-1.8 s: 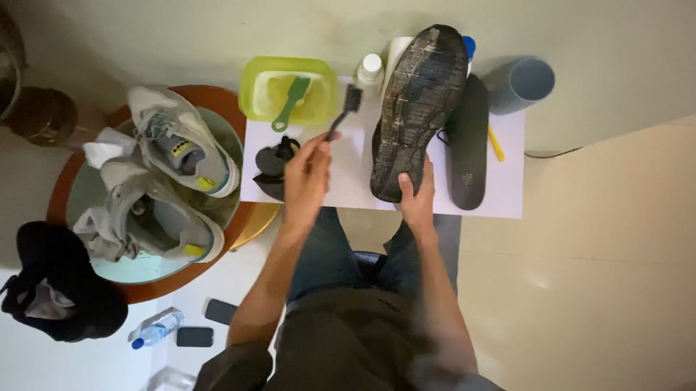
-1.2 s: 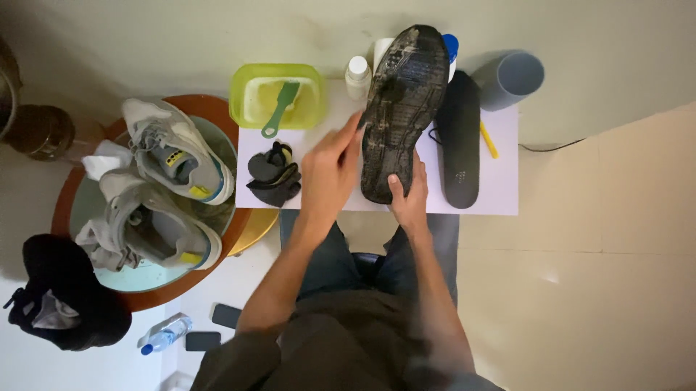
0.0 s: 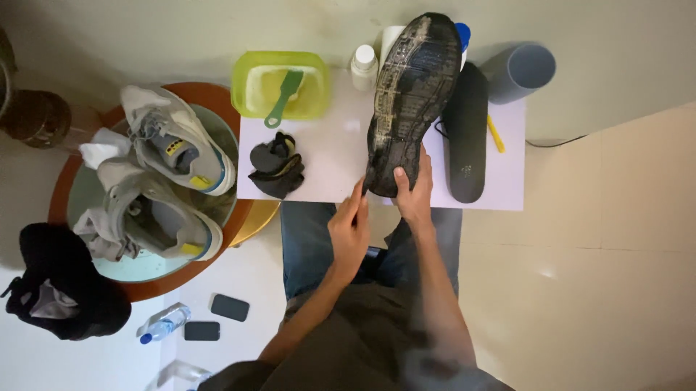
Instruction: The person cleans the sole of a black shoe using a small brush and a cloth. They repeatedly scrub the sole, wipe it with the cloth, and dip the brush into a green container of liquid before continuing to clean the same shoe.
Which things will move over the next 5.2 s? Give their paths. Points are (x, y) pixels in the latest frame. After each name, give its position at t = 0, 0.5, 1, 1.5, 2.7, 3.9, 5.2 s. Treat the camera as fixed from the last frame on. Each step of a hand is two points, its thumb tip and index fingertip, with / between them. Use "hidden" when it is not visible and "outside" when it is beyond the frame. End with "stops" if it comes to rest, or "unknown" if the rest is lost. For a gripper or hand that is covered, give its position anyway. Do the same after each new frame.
small black brush: (368, 174) (368, 178) (368, 202) (363, 193) (372, 151) (374, 130) (378, 93)
left hand: (361, 201)/(361, 180) (365, 203)/(361, 184) (359, 220)/(361, 206) (354, 209)/(358, 198) (363, 169)/(372, 175) (366, 149)/(374, 162) (371, 113)/(380, 124)

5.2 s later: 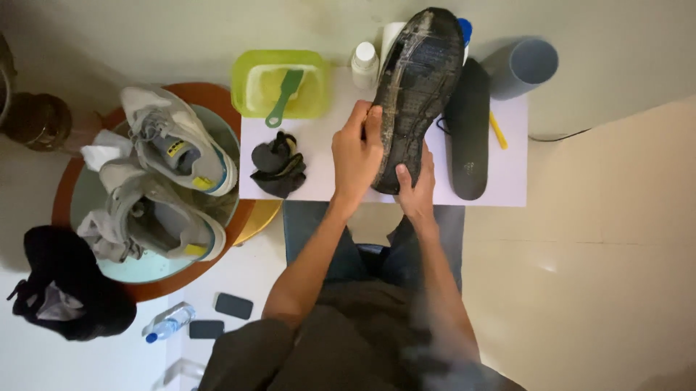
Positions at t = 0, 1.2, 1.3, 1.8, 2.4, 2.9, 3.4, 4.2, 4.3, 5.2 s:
small black brush: (381, 89) (397, 42) (393, 41) (402, 47) (416, 32) (397, 49) (373, 77) (405, 50) (396, 69) (376, 196)
left hand: (373, 110)/(383, 120) (384, 67)/(393, 83) (378, 66)/(391, 79) (396, 62)/(402, 85) (394, 47)/(395, 87) (384, 67)/(382, 90) (358, 90)/(354, 119) (393, 67)/(400, 89) (385, 85)/(390, 100) (371, 213)/(375, 234)

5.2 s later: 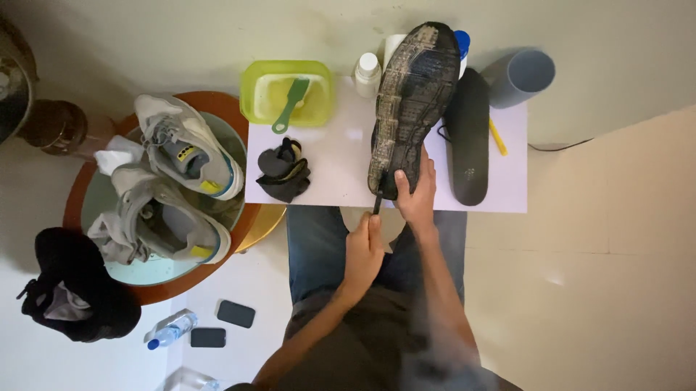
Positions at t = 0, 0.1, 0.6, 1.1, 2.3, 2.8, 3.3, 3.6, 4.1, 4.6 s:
small black brush: (378, 200) (382, 183) (372, 206) (377, 203) (383, 150) (389, 118) (378, 167) (412, 51) (414, 44) (395, 55)
left hand: (373, 216)/(377, 238) (375, 196)/(382, 218) (367, 224)/(369, 241) (373, 220)/(378, 236) (378, 169)/(385, 184) (381, 137)/(393, 136) (371, 186)/(382, 188) (405, 70)/(390, 105) (405, 59)/(389, 95) (388, 67)/(371, 102)

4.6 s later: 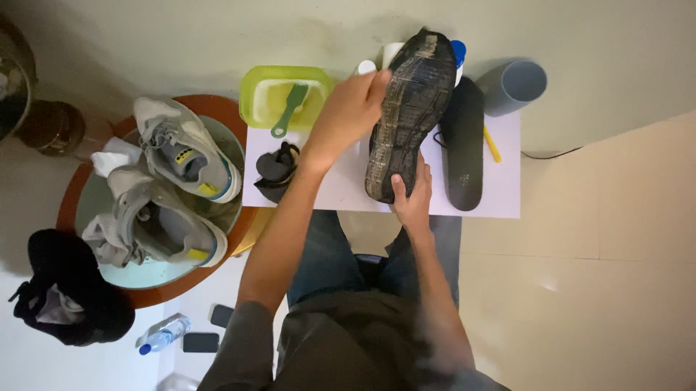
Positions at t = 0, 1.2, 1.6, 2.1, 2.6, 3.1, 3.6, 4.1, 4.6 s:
small black brush: (397, 62) (396, 46) (401, 29) (384, 19) (379, 17) (408, 34) (379, 26) (414, 37) (377, 26)
left hand: (390, 73)/(373, 107) (389, 44)/(358, 60) (391, 19)/(352, 50) (371, 6)/(362, 25) outside/(359, 15) (409, 17)/(396, 20) (377, 6)/(368, 21) (416, 20)/(402, 27) (372, 7)/(359, 22)
right hand: (397, 177)/(419, 150) (398, 174)/(416, 145) (397, 175)/(416, 144) (422, 133)/(452, 100) (430, 77)/(446, 53) (430, 76)/(452, 55) (428, 70)/(445, 47) (428, 74)/(451, 58) (426, 72)/(445, 47)

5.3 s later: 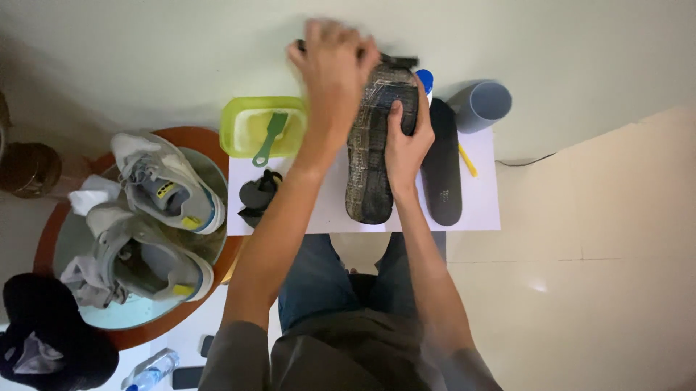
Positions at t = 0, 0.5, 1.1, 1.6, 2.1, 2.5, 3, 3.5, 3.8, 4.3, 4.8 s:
small black brush: (372, 55) (365, 57) (364, 61) (370, 62) (360, 67) (356, 63) (361, 62) (376, 62) (275, 100) (269, 131) (262, 124)
left hand: (377, 44)/(363, 53) (361, 37)/(348, 58) (363, 42)/(354, 62) (372, 48)/(361, 65) (360, 53)/(348, 80) (358, 53)/(347, 78) (359, 46)/(351, 74) (375, 46)/(365, 76) (260, 93)/(260, 114) (262, 125)/(255, 130) (248, 121)/(245, 130)

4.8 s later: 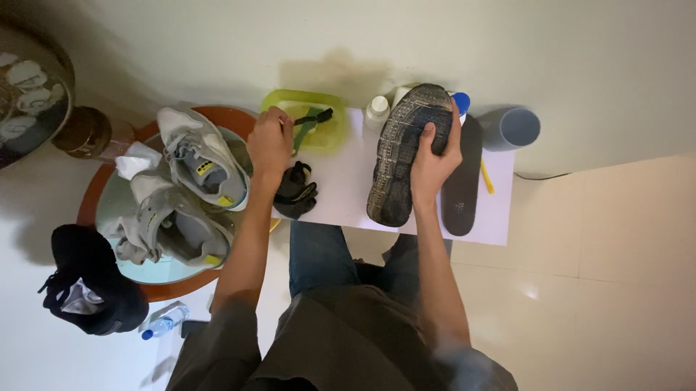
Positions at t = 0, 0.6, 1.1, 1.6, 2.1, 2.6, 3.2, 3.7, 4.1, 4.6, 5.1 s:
small black brush: (300, 121) (286, 118) (287, 112) (417, 91) (415, 95) (424, 103) (378, 93) (391, 90) (387, 77) (425, 81) (414, 83)
left hand: (288, 117)/(284, 124) (275, 112)/(270, 123) (275, 109)/(273, 118) (416, 83)/(396, 89) (412, 87)/(398, 93) (428, 94)/(415, 95) (377, 87)/(366, 86) (390, 82)/(377, 82) (387, 71)/(375, 76) (430, 69)/(406, 84) (415, 73)/(391, 85)

